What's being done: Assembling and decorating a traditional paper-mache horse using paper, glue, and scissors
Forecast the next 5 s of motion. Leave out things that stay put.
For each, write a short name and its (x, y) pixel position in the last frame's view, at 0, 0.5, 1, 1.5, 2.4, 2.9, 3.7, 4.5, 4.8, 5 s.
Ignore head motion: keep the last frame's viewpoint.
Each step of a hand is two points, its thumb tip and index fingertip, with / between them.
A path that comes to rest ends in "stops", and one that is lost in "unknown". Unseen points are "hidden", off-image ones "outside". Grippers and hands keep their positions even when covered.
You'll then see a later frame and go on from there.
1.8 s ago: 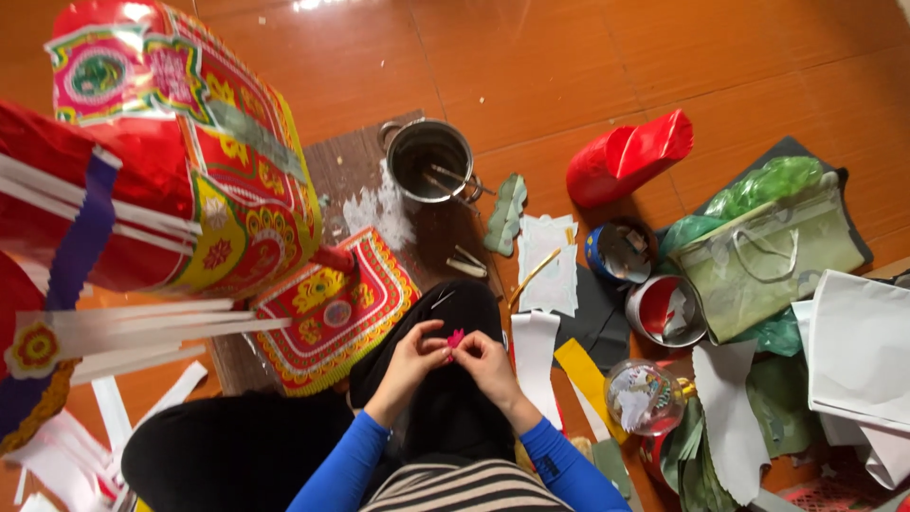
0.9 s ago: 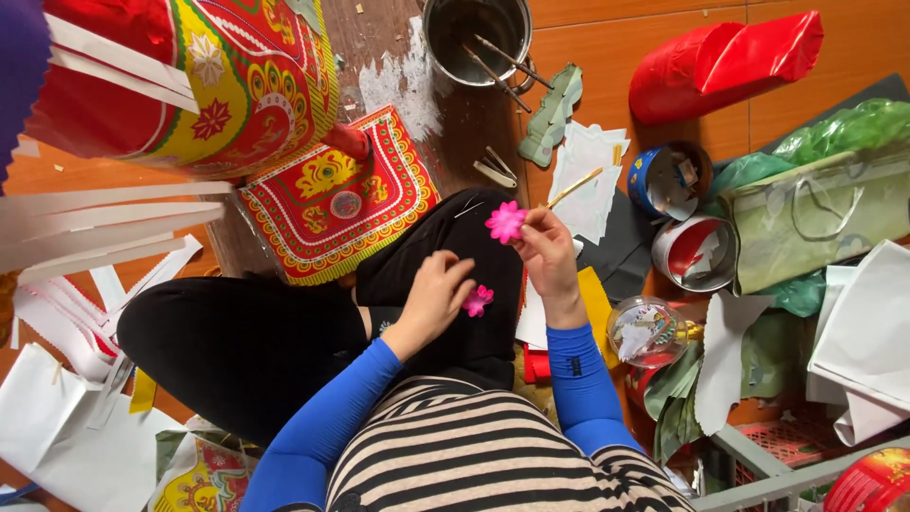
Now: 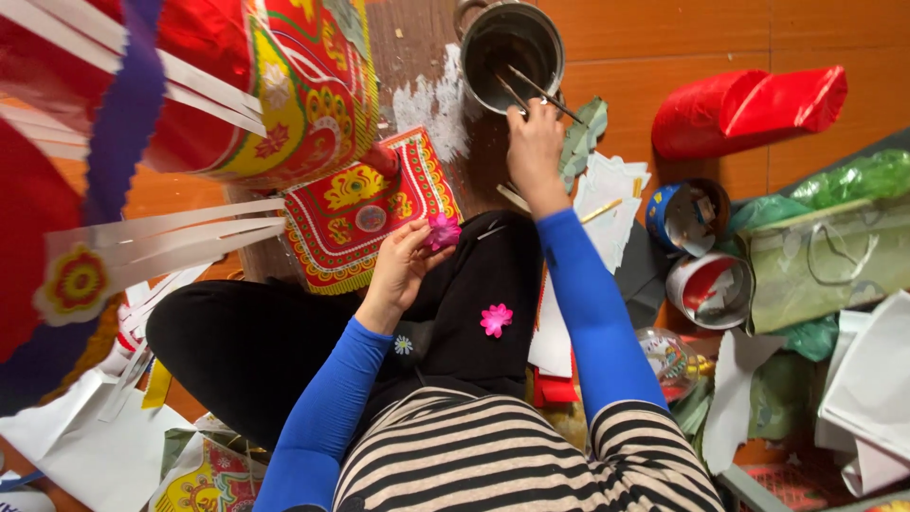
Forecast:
pink paper flower: (442, 232) (399, 220) (389, 214) (385, 201) (395, 203) (393, 203) (395, 223) (490, 219) (461, 245) (432, 291)
wooden glue stick: (512, 94) (482, 105) (482, 103) (442, 228) (477, 237) (513, 79) (565, 91) stops
left hand: (425, 225)/(430, 222) (398, 218)/(389, 202) (381, 216)/(382, 204) (378, 212)/(377, 194) (376, 209)/(384, 194) (345, 210)/(384, 190) (385, 244)/(347, 200) (502, 308)/(498, 302) (464, 287)/(474, 275) (429, 304)/(419, 248)
right hand: (513, 122)/(509, 118) (502, 164)/(503, 134) (503, 134)/(489, 129) (492, 263)/(482, 249) (493, 263)/(483, 249) (513, 140)/(510, 103) (389, 233)/(399, 225) (503, 227)/(506, 220) (469, 258)/(468, 254) (453, 301)/(447, 297)

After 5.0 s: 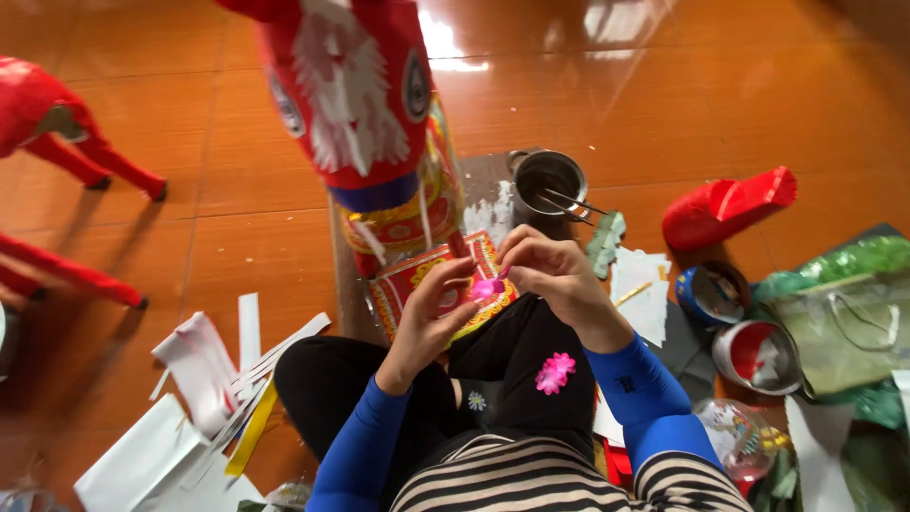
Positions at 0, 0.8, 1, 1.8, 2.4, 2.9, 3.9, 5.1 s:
pink paper flower: (488, 286) (460, 264) (448, 260) (427, 261) (430, 257) (426, 258) (448, 250) (428, 259)
left hand: (484, 310)/(476, 264) (461, 268)/(454, 264) (439, 270)/(433, 263) (416, 277)/(420, 268) (417, 271)/(419, 261) (429, 257)/(403, 262) (405, 249)/(397, 239) (426, 265)/(423, 256)
right hand: (504, 278)/(500, 277) (456, 288)/(460, 209) (454, 256)/(444, 247) (457, 256)/(437, 226) (441, 259)/(449, 255) (437, 268)/(447, 259) (451, 254)/(453, 248) (432, 262)/(438, 259)

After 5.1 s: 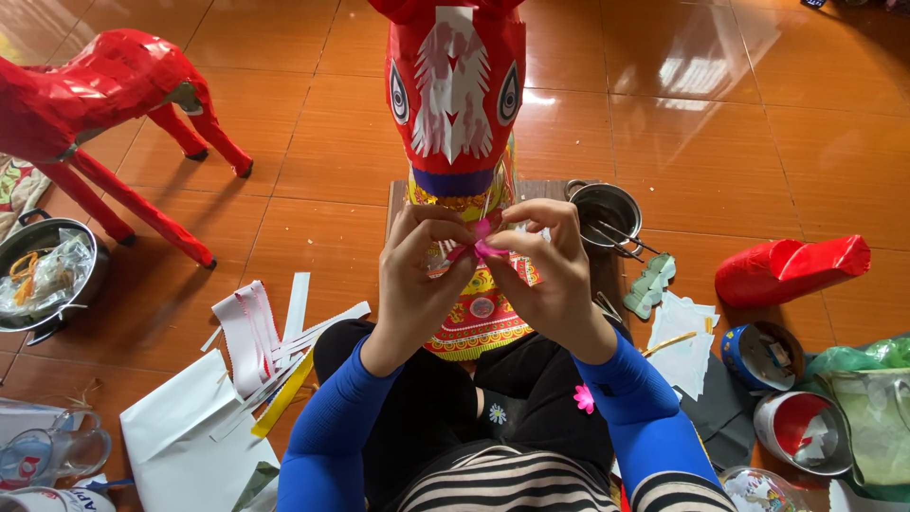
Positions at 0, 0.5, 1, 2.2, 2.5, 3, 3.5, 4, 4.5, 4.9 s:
pink paper flower: (479, 243) (481, 241) (484, 244) (497, 242) (514, 223) (507, 78) outside outside (617, 5) (608, 28)
left hand: (475, 251)/(475, 240) (476, 253)/(474, 241) (479, 255)/(475, 248) (484, 258)/(477, 250) (479, 239)/(479, 232) (445, 129)/(394, 81) (474, 19)/outside (487, 24)/outside (474, 9)/outside (451, 23)/outside
right hand: (482, 247)/(489, 243) (487, 245)/(496, 240) (488, 258)/(495, 254) (475, 269)/(482, 249) (476, 248)/(486, 234) (487, 81)/(505, 82) (473, 8)/outside (496, 20)/outside (485, 41)/outside (474, 56)/outside

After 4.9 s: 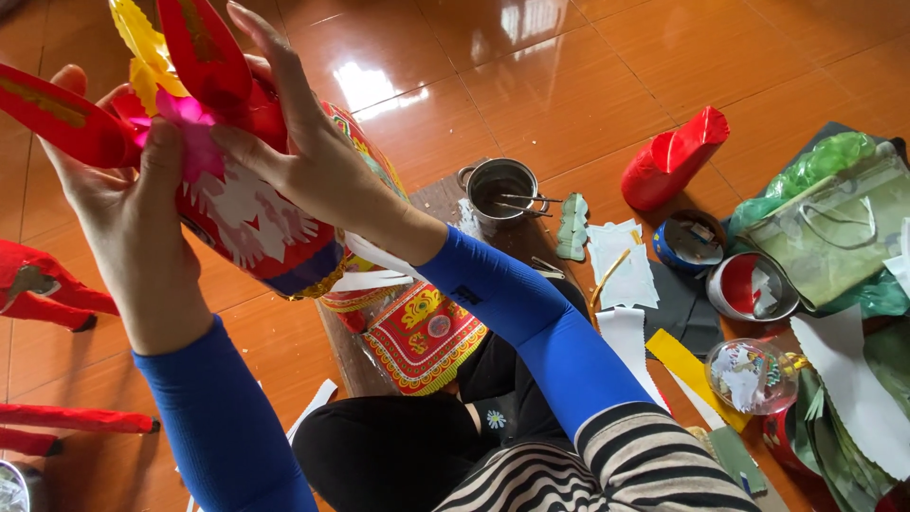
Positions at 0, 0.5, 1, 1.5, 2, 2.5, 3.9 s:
decorated red paper horse: (291, 228) (291, 228) (287, 263) (267, 201) (527, 43) (791, 78) (776, 99)
pink paper flower: (185, 131) (210, 152) (210, 152) hidden hidden hidden hidden
left hand: (176, 129)/(74, 76) (211, 268)/(186, 240) (291, 334)/(276, 324) (283, 322)/(281, 323) (526, 329)/(530, 313) (555, 350)/(552, 346) (553, 350)/(546, 355)
right hand: (218, 147)/(237, 15) (404, 198)/(406, 154) (439, 327)/(428, 304) (404, 303)/(405, 294) (568, 121)/(572, 108) (716, 144)/(735, 123) (658, 245)/(661, 242)

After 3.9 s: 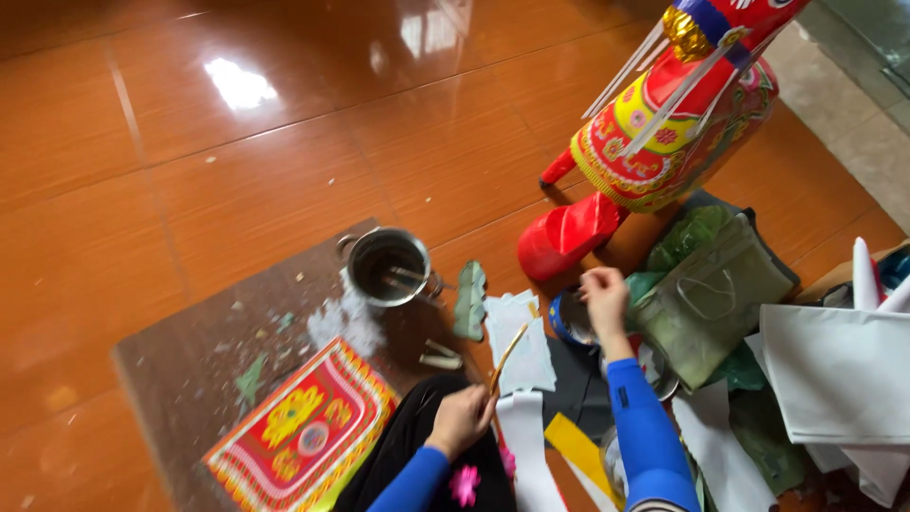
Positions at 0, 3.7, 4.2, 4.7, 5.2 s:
plain red paper horse: hidden hidden (0, 425) (50, 387) (67, 375)
right hand: (585, 276)/(588, 274) outside (322, 375)/(344, 322) (316, 354)/(329, 315) (316, 348)/(326, 322)

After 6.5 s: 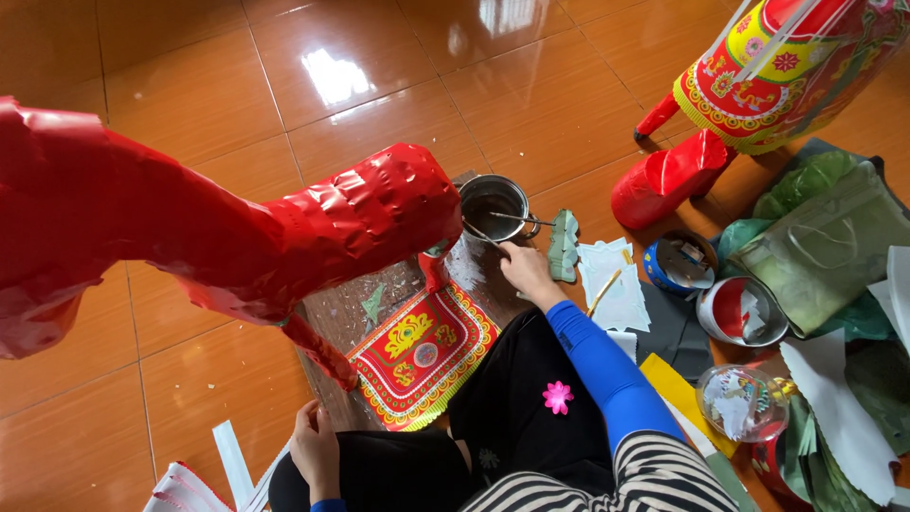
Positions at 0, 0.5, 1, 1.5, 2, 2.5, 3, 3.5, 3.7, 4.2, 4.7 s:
plain red paper horse: (270, 242) (270, 242) (270, 242) (289, 248) (289, 252) (280, 243) (287, 215) (299, 214) (290, 213) (292, 214) (304, 209)
wooden glue stick: (486, 238) (482, 243) (490, 232) (366, 230) (135, 332) (133, 324) (395, 333) (329, 313) (409, 278) (488, 223) (326, 314)
left hand: (321, 411)/(318, 404) (320, 409)/(319, 404) (329, 397)/(326, 393) (377, 360)/(352, 354) (375, 358)/(356, 359) (370, 356)/(352, 357) stops
right hand: (510, 260)/(501, 243) (499, 265)/(491, 257) (510, 248)/(501, 242) (443, 248)/(439, 239) (332, 294)/(308, 275) (329, 280)/(310, 265) (438, 347)/(432, 335) (393, 324)/(377, 323) (438, 298)/(435, 306) (498, 254)/(499, 253) (365, 328)/(362, 325)

